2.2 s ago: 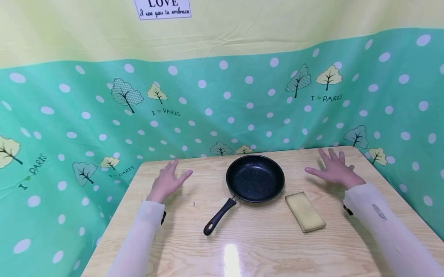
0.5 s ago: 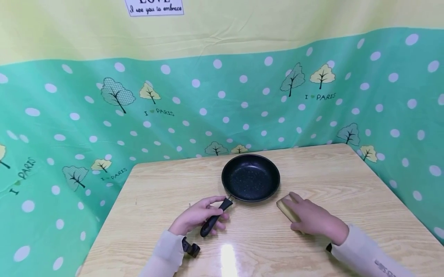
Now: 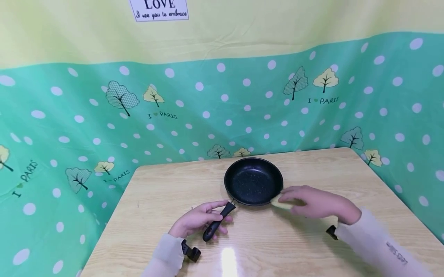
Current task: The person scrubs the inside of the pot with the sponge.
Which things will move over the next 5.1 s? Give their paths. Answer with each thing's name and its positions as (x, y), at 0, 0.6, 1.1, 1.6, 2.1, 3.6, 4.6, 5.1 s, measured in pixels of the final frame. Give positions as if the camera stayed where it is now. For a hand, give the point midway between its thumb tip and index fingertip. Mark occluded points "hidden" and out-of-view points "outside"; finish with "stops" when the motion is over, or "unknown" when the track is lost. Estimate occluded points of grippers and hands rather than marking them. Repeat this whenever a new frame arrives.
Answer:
yellow and green sponge: (286, 204) (270, 192) (265, 197) (261, 198) (255, 198) (244, 195) (235, 190) (233, 187)
right hand: (283, 208) (268, 192) (263, 197) (257, 197) (250, 197) (233, 191) (226, 186) (225, 182)

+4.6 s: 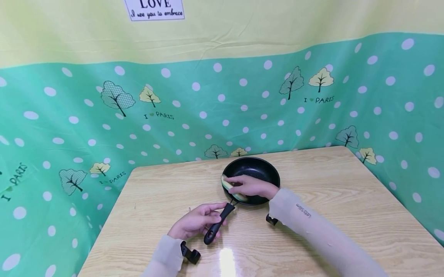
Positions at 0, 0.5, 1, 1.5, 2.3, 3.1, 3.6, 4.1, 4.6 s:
yellow and green sponge: (232, 190) (231, 187) (231, 183) (230, 180) (232, 174) (235, 167) (239, 165) (242, 164) (245, 164)
right hand: (223, 186) (222, 182) (223, 177) (224, 175) (226, 173) (229, 173) (233, 174) (238, 174) (243, 176)

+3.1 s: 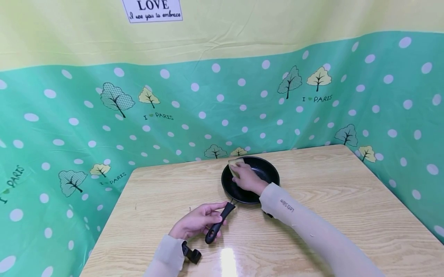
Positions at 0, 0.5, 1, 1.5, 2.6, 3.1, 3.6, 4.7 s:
yellow and green sponge: (234, 167) (238, 164) (241, 164) (244, 164) (251, 163) (254, 162) (258, 164) (264, 166)
right hand: (229, 172) (233, 174) (238, 174) (242, 175) (250, 175) (252, 175) (255, 177) (261, 181)

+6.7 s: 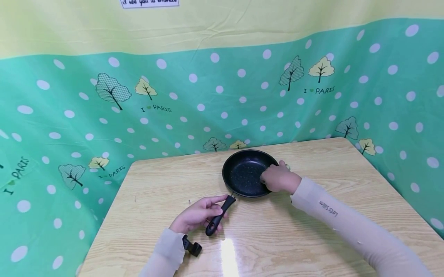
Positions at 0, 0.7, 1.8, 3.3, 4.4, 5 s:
yellow and green sponge: (284, 166) (270, 182) (262, 190) (247, 191) (239, 189) (236, 186)
right hand: (262, 184) (260, 186) (257, 189) (244, 190) (234, 188) (230, 184)

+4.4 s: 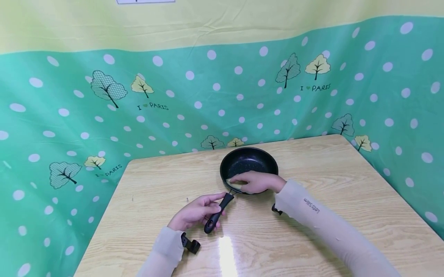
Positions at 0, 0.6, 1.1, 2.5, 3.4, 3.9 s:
yellow and green sponge: (237, 187) (234, 184) (231, 181) (227, 170) (228, 165) (230, 162)
right hand: (232, 186) (228, 182) (226, 179) (221, 167) (223, 160) (225, 160)

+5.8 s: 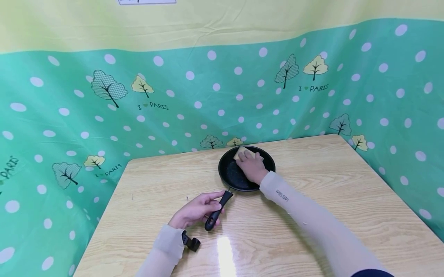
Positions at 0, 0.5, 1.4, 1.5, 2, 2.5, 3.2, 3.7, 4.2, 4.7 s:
yellow and green sponge: (242, 152) (246, 151) (250, 151) (251, 151) (254, 151) (259, 153) (264, 155) (269, 158) (274, 162) (276, 164)
right hand: (238, 165) (242, 164) (247, 164) (247, 164) (249, 165) (253, 166) (258, 170) (260, 173) (260, 177) (259, 179)

